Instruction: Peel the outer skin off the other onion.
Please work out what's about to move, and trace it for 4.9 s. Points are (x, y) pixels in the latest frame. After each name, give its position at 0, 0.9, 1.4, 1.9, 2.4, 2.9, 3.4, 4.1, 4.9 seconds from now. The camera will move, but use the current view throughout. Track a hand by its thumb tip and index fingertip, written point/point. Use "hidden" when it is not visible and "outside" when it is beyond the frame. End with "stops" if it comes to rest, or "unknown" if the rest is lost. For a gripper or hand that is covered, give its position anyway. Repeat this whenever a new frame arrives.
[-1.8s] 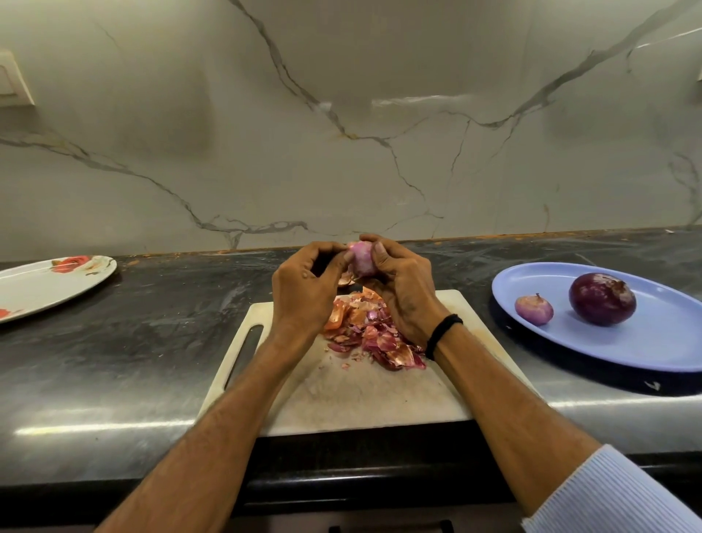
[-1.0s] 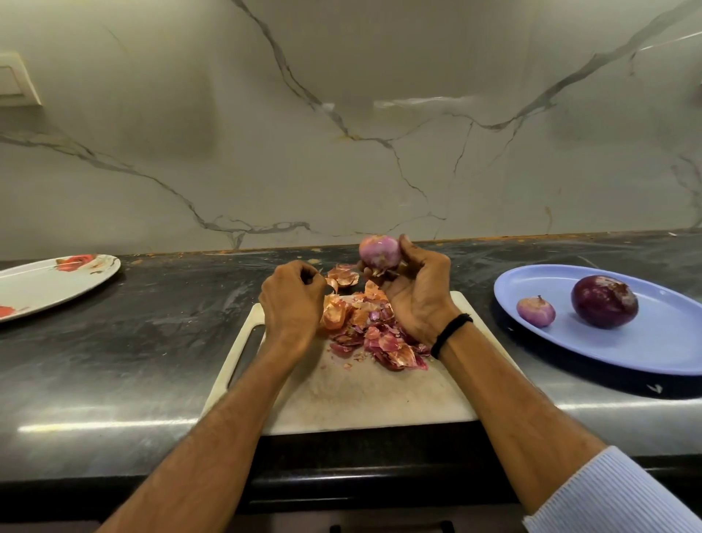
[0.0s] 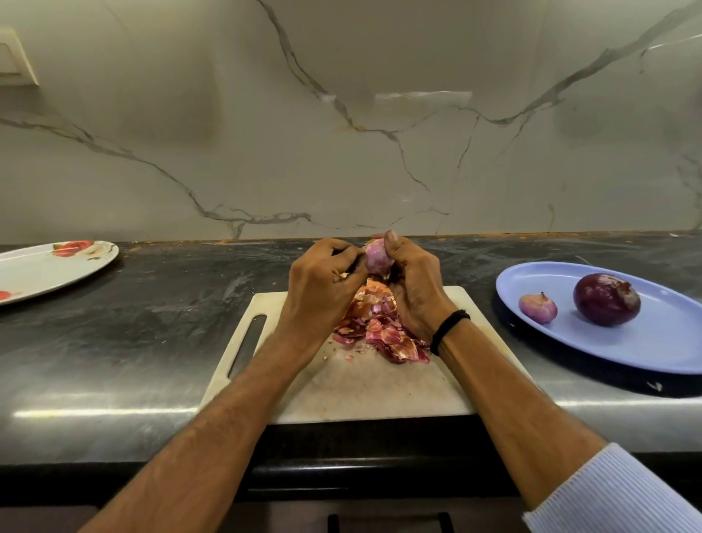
left hand: (368, 257)/(358, 251) (331, 260)/(331, 274) (307, 259)/(313, 291) (370, 260)/(366, 244) (364, 261)/(358, 246) (368, 268)/(359, 259) (365, 254)/(361, 246) stops
right hand: (385, 235)/(371, 247) (407, 237)/(387, 244) (404, 238)/(387, 242) (402, 236)/(383, 246) (394, 231)/(375, 246) (389, 233)/(367, 246) (404, 231)/(378, 239) (394, 237)/(375, 245) (401, 234)/(376, 246)

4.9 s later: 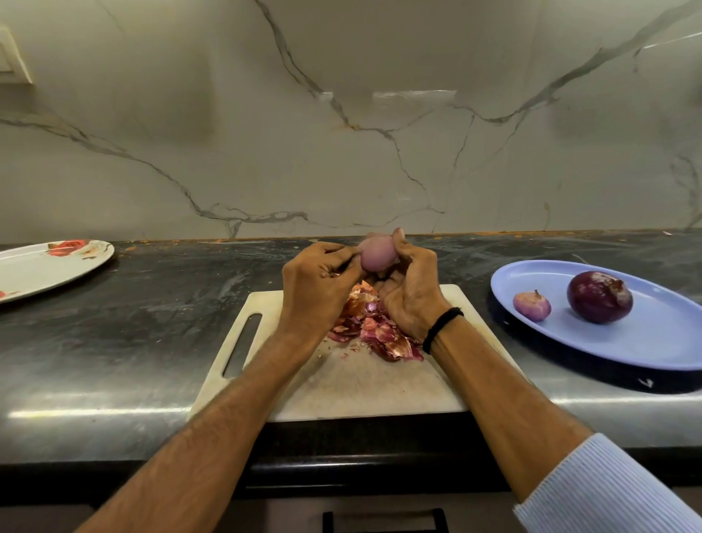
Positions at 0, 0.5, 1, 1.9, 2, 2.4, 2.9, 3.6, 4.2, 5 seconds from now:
left hand: (358, 257)/(353, 243) (354, 257)/(351, 245) (361, 260)/(358, 242) (342, 254)/(342, 261) (342, 253)/(345, 256) (364, 257)/(357, 242) (344, 255)/(343, 254) (358, 251)/(353, 240) (364, 252)/(354, 239) (353, 248)/(350, 239)
right hand: (395, 232)/(371, 244) (391, 234)/(368, 247) (394, 233)/(370, 245) (390, 237)/(365, 248) (392, 236)/(367, 248) (393, 233)/(372, 244) (394, 233)/(369, 249) (406, 230)/(375, 248) (389, 234)/(364, 244) (373, 247)/(366, 244)

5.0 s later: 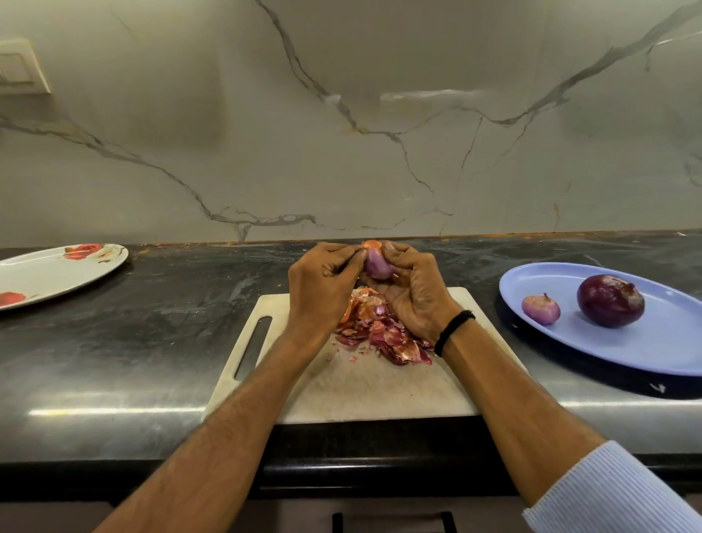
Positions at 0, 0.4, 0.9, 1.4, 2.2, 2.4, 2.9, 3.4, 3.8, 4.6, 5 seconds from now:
partly peeled red onion: (377, 259) (383, 256) (383, 258) (381, 259) (386, 260) (383, 262) (380, 266) (377, 262) (385, 260) (379, 272) (395, 269)
left hand: (361, 253)/(358, 243) (343, 252)/(347, 254) (368, 256)/(363, 251) (369, 267)/(367, 260) (373, 266)/(369, 260) (372, 268)/(366, 261) (371, 275)/(366, 264) (367, 269)/(358, 272) (353, 255)/(350, 259) (322, 262)/(326, 279) (342, 260)/(343, 258)
right hand: (382, 251)/(374, 247) (390, 238)/(376, 249) (387, 243)/(380, 246) (389, 239)/(379, 248) (394, 239)/(386, 251) (390, 241)/(383, 252) (383, 245)/(379, 259) (383, 241)/(375, 255) (400, 231)/(378, 251) (387, 253)/(368, 271) (399, 249)/(390, 266)

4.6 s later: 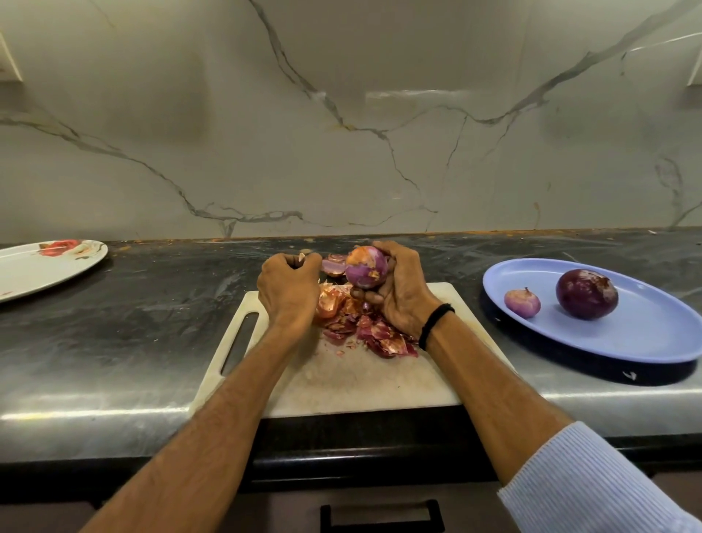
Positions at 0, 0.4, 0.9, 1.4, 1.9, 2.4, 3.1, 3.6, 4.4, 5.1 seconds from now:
partly peeled red onion: (366, 267) (382, 264) (376, 264) (369, 267) (375, 266) (369, 271) (374, 263) (369, 267) (374, 260) (367, 262)
left hand: (309, 257)/(314, 275) (330, 255)/(330, 253) (368, 264)/(363, 244) (358, 265)/(353, 253) (367, 265)/(362, 245) (361, 267)/(357, 256) (367, 262)/(359, 241) (364, 268)/(359, 260) (367, 265)/(363, 252) (360, 265)/(352, 264)
right hand: (373, 248)/(355, 266) (385, 244)/(377, 261) (379, 237)/(366, 252) (371, 238)/(360, 254) (379, 236)/(367, 260) (372, 241)/(361, 263) (379, 233)/(368, 258) (377, 239)/(380, 276) (383, 234)/(375, 266) (377, 233)/(375, 271)

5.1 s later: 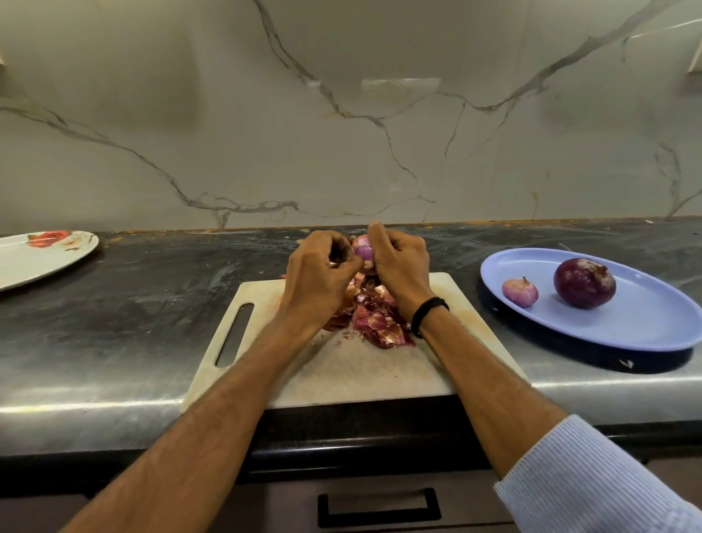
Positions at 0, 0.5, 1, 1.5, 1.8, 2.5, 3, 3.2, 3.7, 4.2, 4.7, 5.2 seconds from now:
partly peeled red onion: (364, 252) (365, 248) (368, 250) (357, 245) (365, 247) (375, 243) (370, 246) (367, 246) (368, 245) (385, 240) (381, 241) (367, 244)
left hand: (356, 254)/(349, 253) (340, 238)/(347, 246) (358, 243)/(352, 229) (329, 230)/(329, 231) (307, 233)/(310, 236) (335, 237)/(330, 225) (362, 256)/(355, 232) (356, 249)/(350, 237) (347, 237)/(349, 236) (320, 241)/(324, 237) (336, 237)/(328, 225) (358, 248)/(351, 214)
right hand: (374, 222)/(372, 261) (370, 217)/(372, 257) (375, 208)/(365, 251) (360, 222)/(350, 241) (366, 223)/(364, 242) (379, 213)/(372, 237) (371, 217)/(360, 235) (368, 216)/(361, 238) (369, 221)/(366, 239) (386, 215)/(377, 234) (383, 215)/(368, 237) (372, 214)/(354, 239)

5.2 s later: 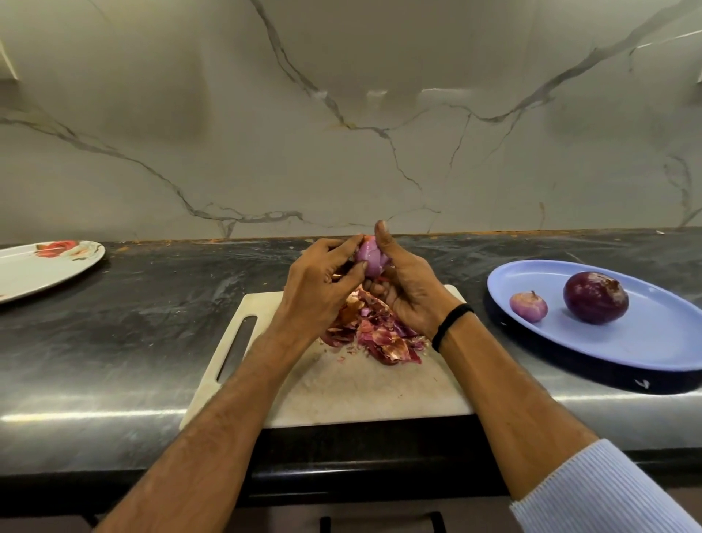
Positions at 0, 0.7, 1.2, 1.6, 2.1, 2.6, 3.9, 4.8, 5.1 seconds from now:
partly peeled red onion: (372, 257) (356, 268) (367, 261) (384, 252) (356, 256) (344, 257) (349, 269) (338, 267) (315, 243)
left hand: (363, 261)/(356, 227) (356, 271)/(343, 262) (347, 259)/(348, 243) (323, 278)/(334, 249) (337, 268)/(341, 239) (330, 255)/(330, 228) (335, 255)/(349, 244) (335, 257)/(342, 242) (291, 231)/(314, 233)
right hand: (377, 228)/(359, 251) (356, 250)/(358, 263) (365, 241)/(362, 259) (388, 234)/(374, 249) (367, 249)/(359, 250) (346, 274)/(351, 237) (337, 285)/(361, 275) (347, 277)/(350, 268) (355, 275)/(352, 269)

